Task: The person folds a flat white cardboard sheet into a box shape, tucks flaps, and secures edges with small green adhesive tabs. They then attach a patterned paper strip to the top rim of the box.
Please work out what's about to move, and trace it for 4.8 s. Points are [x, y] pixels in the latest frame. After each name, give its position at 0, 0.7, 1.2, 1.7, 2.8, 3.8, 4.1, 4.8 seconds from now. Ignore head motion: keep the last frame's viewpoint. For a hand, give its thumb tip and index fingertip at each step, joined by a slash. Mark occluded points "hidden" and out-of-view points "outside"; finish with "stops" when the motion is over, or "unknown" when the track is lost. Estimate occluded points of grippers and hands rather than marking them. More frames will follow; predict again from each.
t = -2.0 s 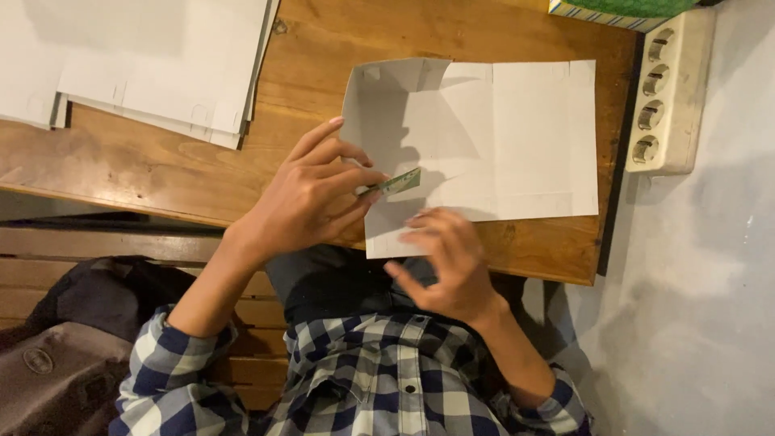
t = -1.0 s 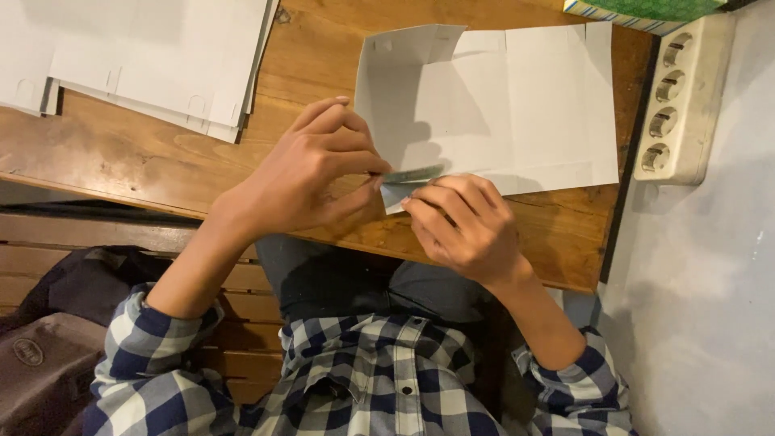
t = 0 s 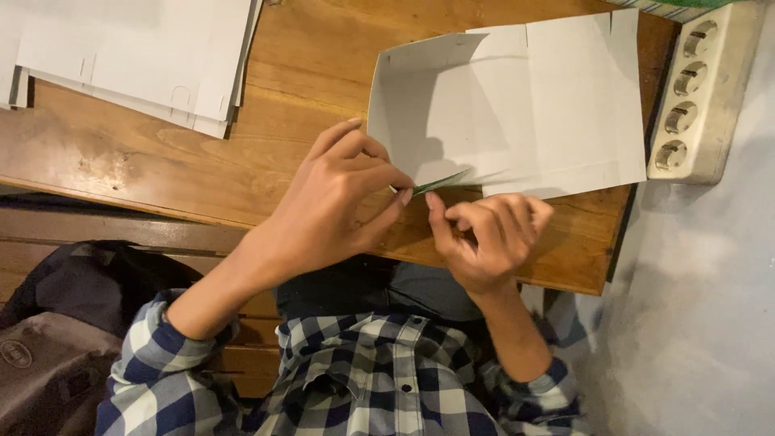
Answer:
white cardboard box blank with green patterned outside: [506, 111] [518, 118] [525, 122] [528, 122] [526, 126] stops
left hand: [408, 200]/[407, 190] [423, 197]/[419, 196] [430, 212]/[426, 208] [424, 214]/[436, 207] [432, 221]/[431, 216] [431, 235]/[431, 227] [430, 239]/[431, 235] [429, 246]/[438, 237]
right hand: [433, 193]/[451, 218] [441, 224]/[435, 251] [445, 226]/[439, 248] [444, 225]/[439, 253] [446, 222]/[435, 237] [442, 236]/[434, 242] stops

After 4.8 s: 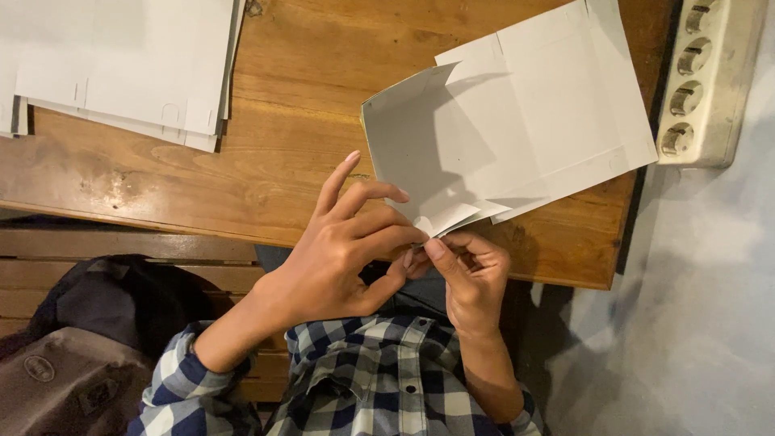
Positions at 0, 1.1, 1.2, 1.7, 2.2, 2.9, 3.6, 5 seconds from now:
white cardboard box blank with green patterned outside: [503, 127] [511, 132] [511, 131] [518, 129] [510, 131] [516, 129] [481, 141] [470, 87]
left hand: [412, 253]/[420, 243] [435, 237]/[428, 244] [431, 238]/[429, 242] [426, 234]/[422, 233] [446, 265]/[443, 196] [385, 94]/[395, 79] [429, 70]/[441, 25] [374, 180]/[383, 177]
right hand: [430, 243]/[426, 248] [466, 232]/[472, 229] [467, 232]/[471, 227] [472, 226]/[473, 218] [472, 228]/[473, 218] [484, 225]/[482, 200] [443, 225]/[442, 188] [410, 153]/[418, 164]

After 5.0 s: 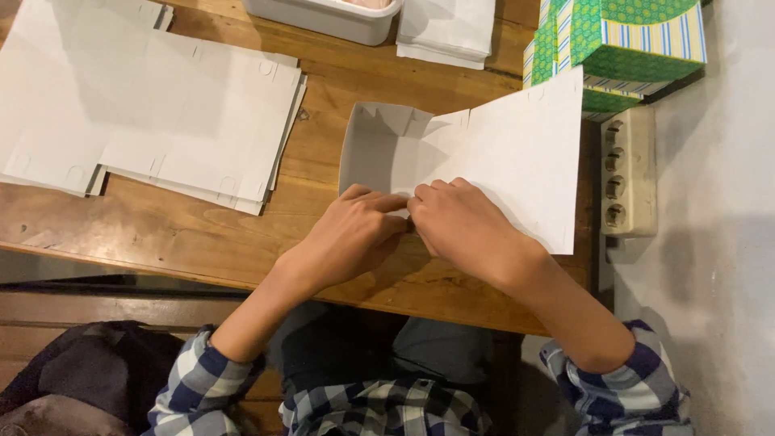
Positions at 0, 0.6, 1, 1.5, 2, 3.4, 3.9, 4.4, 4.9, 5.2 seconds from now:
white cardboard box blank with green patterned outside: [466, 170] [462, 175] [460, 153] [452, 142] [458, 159] [418, 163] [426, 162] [388, 166] [396, 169] [392, 178]
left hand: [393, 236]/[399, 234] [419, 223]/[394, 236] [433, 215]/[439, 191] [442, 203]/[449, 204] [375, 244]/[383, 235] [398, 245]/[407, 237] [400, 234]/[422, 219] [401, 235]/[412, 219] [407, 235]/[414, 221] [422, 241]/[426, 228]
right hand: [424, 215]/[429, 223] [446, 249]/[457, 244] [457, 222]/[462, 205] [446, 215]/[477, 190] [480, 206]/[491, 254] [446, 226]/[449, 234] [450, 219]/[439, 242] [428, 238]/[429, 238] [444, 238]/[434, 240] [445, 234]/[457, 228]

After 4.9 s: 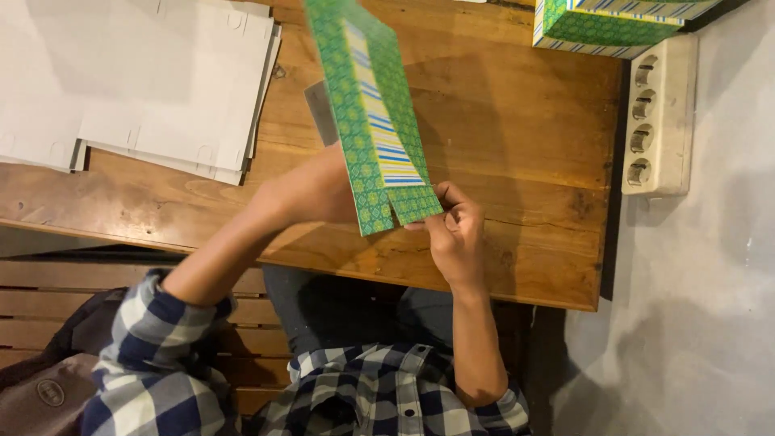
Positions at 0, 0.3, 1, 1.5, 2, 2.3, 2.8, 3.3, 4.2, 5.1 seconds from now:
white cardboard box blank with green patterned outside: [375, 131] [370, 142] [435, 121] [426, 122] [397, 165] [382, 161] [380, 163] [388, 162] [377, 174] [381, 189]
left hand: [393, 203]/[401, 188] [407, 211]/[413, 196] [410, 216]/[429, 197] [434, 209]/[416, 176] [430, 202]/[381, 132] [396, 224]/[401, 169] [396, 264]/[357, 228] [375, 223]/[325, 186] [366, 246]/[351, 237] [324, 228]/[309, 209]
right hand: [427, 207]/[417, 209] [428, 204]/[444, 196] [482, 178]/[475, 203] [483, 161]/[486, 171] [422, 312]/[437, 245] [500, 260]/[495, 242] [455, 211]/[462, 176] [476, 214]/[485, 187] [428, 204]/[434, 175] [380, 230]/[365, 208]

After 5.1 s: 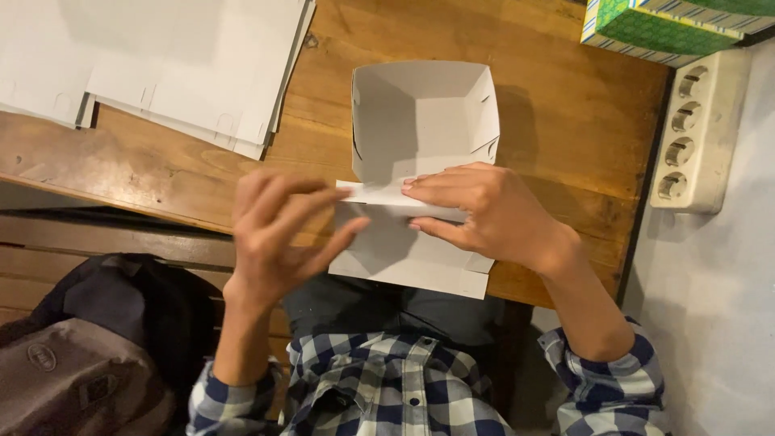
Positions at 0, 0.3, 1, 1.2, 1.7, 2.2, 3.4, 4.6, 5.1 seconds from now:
white cardboard box blank with green patterned outside: [420, 179] [420, 177] [413, 178] [410, 181] [412, 182] [409, 183] [419, 180] [425, 132] [451, 129]
left hand: [357, 215]/[347, 195] [375, 205]/[379, 206] [370, 206]/[370, 211] [369, 206]/[368, 209] [398, 207]/[395, 216] [416, 216]/[403, 219] [392, 214]/[386, 213] [439, 181]/[428, 202] [410, 217]/[409, 155]
right hand: [414, 222]/[401, 198] [412, 225]/[401, 201] [430, 214]/[425, 211] [426, 218]/[418, 210] [433, 219]/[421, 211] [434, 229]/[433, 211] [445, 225]/[444, 206] [523, 248]/[531, 249] [442, 231]/[471, 202]

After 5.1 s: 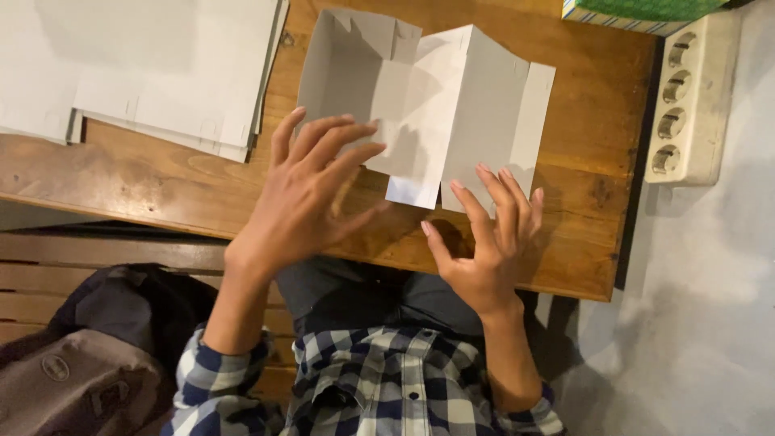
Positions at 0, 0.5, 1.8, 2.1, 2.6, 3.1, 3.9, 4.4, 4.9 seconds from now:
white cardboard box blank with green patterned outside: [426, 115] [425, 111] [414, 120] [408, 119] [459, 136] [442, 134] [459, 129] stops
left hand: [390, 206]/[384, 143] [353, 188]/[368, 187] [397, 210]/[387, 219] [399, 195]/[389, 176] [438, 218]/[440, 212] [479, 211]/[483, 210] [476, 204]/[487, 203] [469, 208]/[478, 207] [468, 196]/[453, 210]
right hand: [426, 219]/[452, 187] [437, 171]/[439, 173] [398, 204]/[401, 207] [470, 213]/[460, 207] [467, 215]/[461, 217] [478, 203]/[474, 211] [472, 204]/[469, 205] [469, 207]/[463, 206] [473, 200]/[461, 206]

